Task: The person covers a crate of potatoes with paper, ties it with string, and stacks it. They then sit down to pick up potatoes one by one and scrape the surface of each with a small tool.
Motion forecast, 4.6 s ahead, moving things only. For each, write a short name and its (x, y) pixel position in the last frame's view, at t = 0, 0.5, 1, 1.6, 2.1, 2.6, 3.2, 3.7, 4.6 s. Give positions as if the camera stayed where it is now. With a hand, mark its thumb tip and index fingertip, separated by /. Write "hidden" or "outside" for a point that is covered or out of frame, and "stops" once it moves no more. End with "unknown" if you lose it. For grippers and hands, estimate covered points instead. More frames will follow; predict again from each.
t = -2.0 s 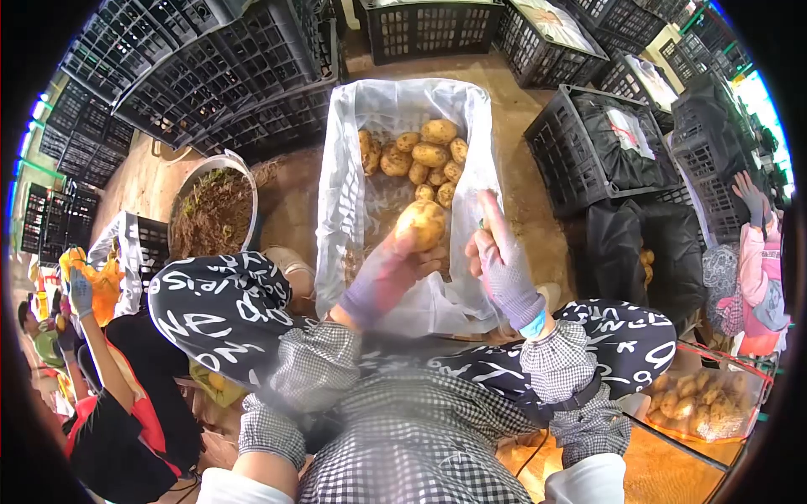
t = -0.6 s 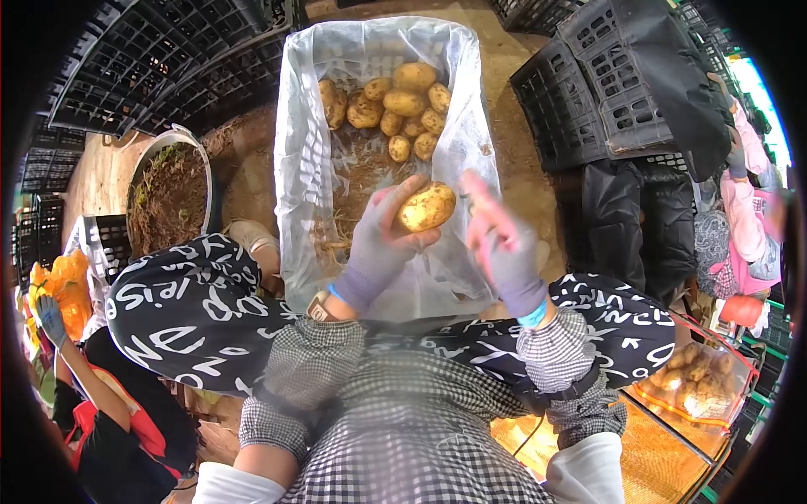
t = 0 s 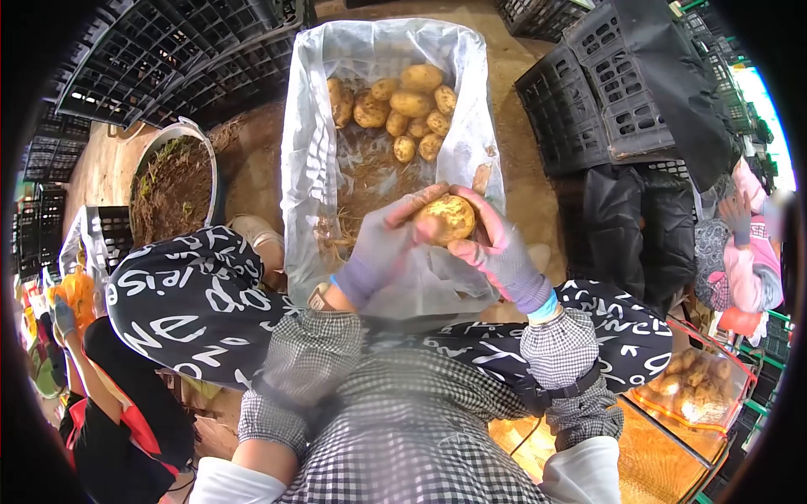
small scraper with green cord: (480, 184) (479, 196) (453, 208) (575, 213) (597, 169) (534, 160) (547, 147) (588, 182) (715, 367)
yellow potato: (445, 219) (439, 206) (436, 217) (595, 195) hidden hidden hidden hidden hidden
small yellow potato: (403, 149) (403, 149) (403, 149) (403, 149) (416, 132) (551, 174) (559, 172) hidden hidden
round yellow potato: (445, 100) (445, 100) (445, 100) (445, 100) (445, 100) (446, 98) (457, 74) (485, 54) (578, 229)
left hand: (438, 234)/(438, 190) (448, 239)/(429, 177) (444, 245)/(435, 186) (424, 148)/(425, 152) (438, 143)/(415, 125) (445, 107)/(447, 88) (471, 76)/(458, 51) (463, 78)/(497, 56) (577, 372)/(599, 178)
right hand: (456, 248)/(456, 193) (483, 217)/(491, 174) (470, 235)/(464, 190) (621, 203)/(603, 188) (608, 182)/(599, 169) (569, 170)/(539, 166) (581, 175)/(554, 160) unknown

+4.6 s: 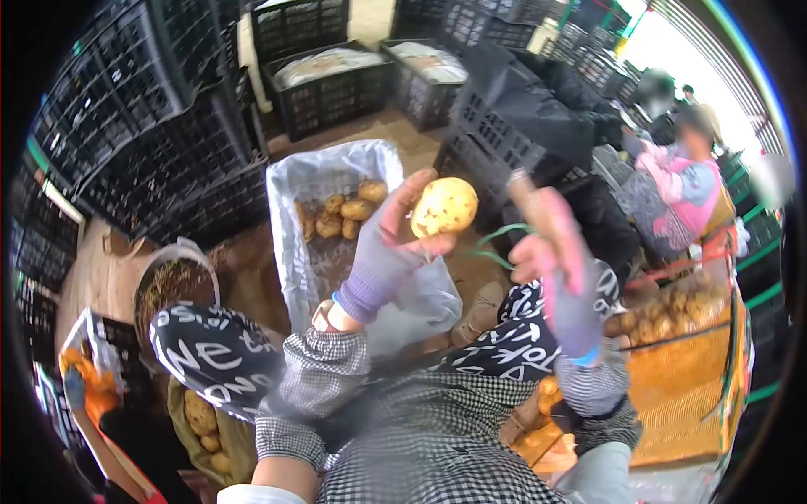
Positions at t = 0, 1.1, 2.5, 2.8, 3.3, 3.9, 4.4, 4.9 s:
small scraper with green cord: (525, 197) (411, 224) hidden hidden (642, 195) (427, 220) (430, 213) (403, 233)
round yellow potato: (444, 208) (401, 248) (670, 305) hidden hidden hidden hidden hidden
yellow potato: (334, 203) (334, 203) hidden hidden (414, 189) (402, 264) (394, 258) (410, 260)
left hand: (454, 245)/(423, 174) (408, 254)/(387, 221) (354, 181)/(355, 168) (365, 166)/(369, 153) (416, 196)/(421, 171) (411, 287)/(399, 241) (402, 269)/(383, 234) (399, 268)/(393, 235)
right hand: (547, 246)/(549, 199) (431, 241)/(418, 221) (688, 297)/(684, 286) unknown

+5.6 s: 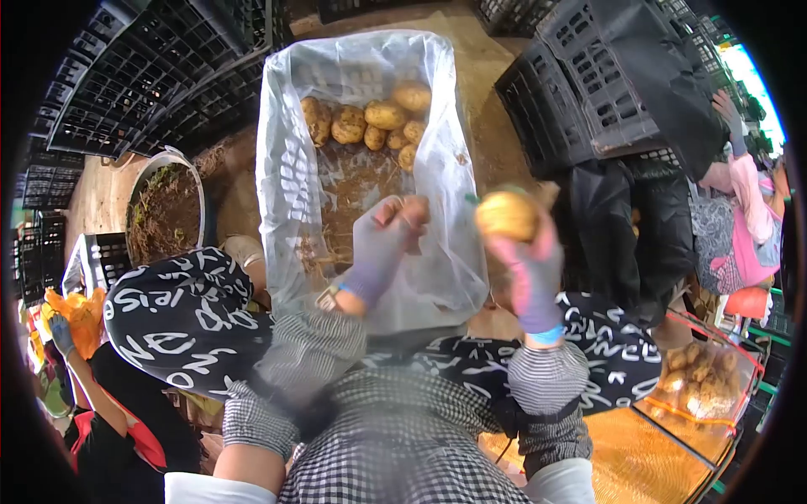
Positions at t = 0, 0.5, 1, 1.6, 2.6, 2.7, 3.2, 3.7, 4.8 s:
small scraper with green cord: (545, 202) (606, 220) (491, 179) (401, 226) (442, 196) (453, 190) (434, 208) (445, 205) (452, 219)
large oval potato: (411, 96) (411, 96) (428, 184) (395, 239) (395, 226) (399, 221) (404, 228) (409, 232) (402, 227)
left hand: (416, 211)/(417, 202) (392, 127)/(385, 99) (410, 170)/(439, 173) (365, 220)/(399, 204) (382, 226)/(395, 201) (404, 247)/(387, 192) (415, 264)/(384, 193) (418, 268)/(388, 196) (415, 261)/(380, 191)
right hand: (507, 238)/(524, 199) (631, 220)/(625, 202) (497, 210)/(505, 164) (423, 233)/(418, 195) (443, 217)/(443, 184) (450, 214)/(452, 181) (444, 232)/(438, 195) (449, 225)/(443, 194) (476, 242)/(465, 202)

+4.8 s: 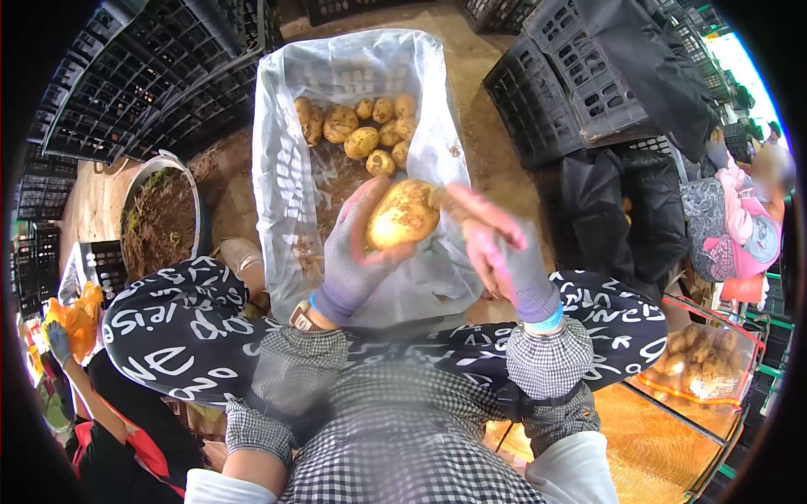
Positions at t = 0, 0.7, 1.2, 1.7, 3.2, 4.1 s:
small scraper with green cord: (451, 205) (456, 183) (458, 168) hidden (491, 167) hidden
large oval potato: (402, 215) (422, 218) (419, 218) (560, 185) hidden hidden
oblong yellow potato: (361, 142) (361, 142) (361, 142) (361, 142) (428, 137) hidden
left hand: (416, 249)/(379, 183) (407, 241)/(382, 175) (384, 208)/(394, 178) (379, 151)/(377, 147) (392, 146)/(424, 116) (376, 112)/(408, 93)
right hand: (476, 226)/(463, 189) (437, 225)/(428, 192) (426, 249)/(440, 183) (567, 204)/(566, 183) (503, 188)/(496, 160) unknown

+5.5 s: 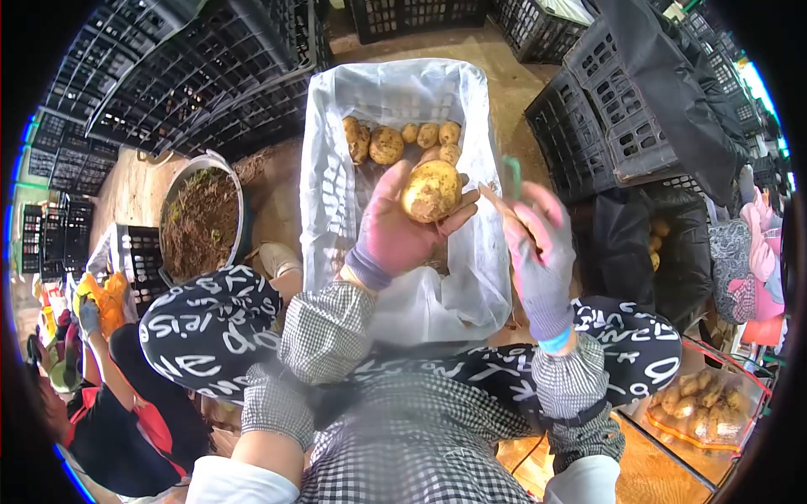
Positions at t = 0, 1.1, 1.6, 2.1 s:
small scraper with green cord: (498, 204) (424, 254) (421, 247) (433, 233)
round dirt-speckled potato: (431, 190) (413, 234) (418, 233) (414, 239)
left hand: (396, 166)/(442, 157) (391, 217)/(424, 221) (429, 235)/(422, 217) (393, 222)/(435, 217)
right hand: (515, 227)/(516, 202) (435, 270)/(415, 243) (445, 263)/(425, 233) (445, 257)/(431, 227)

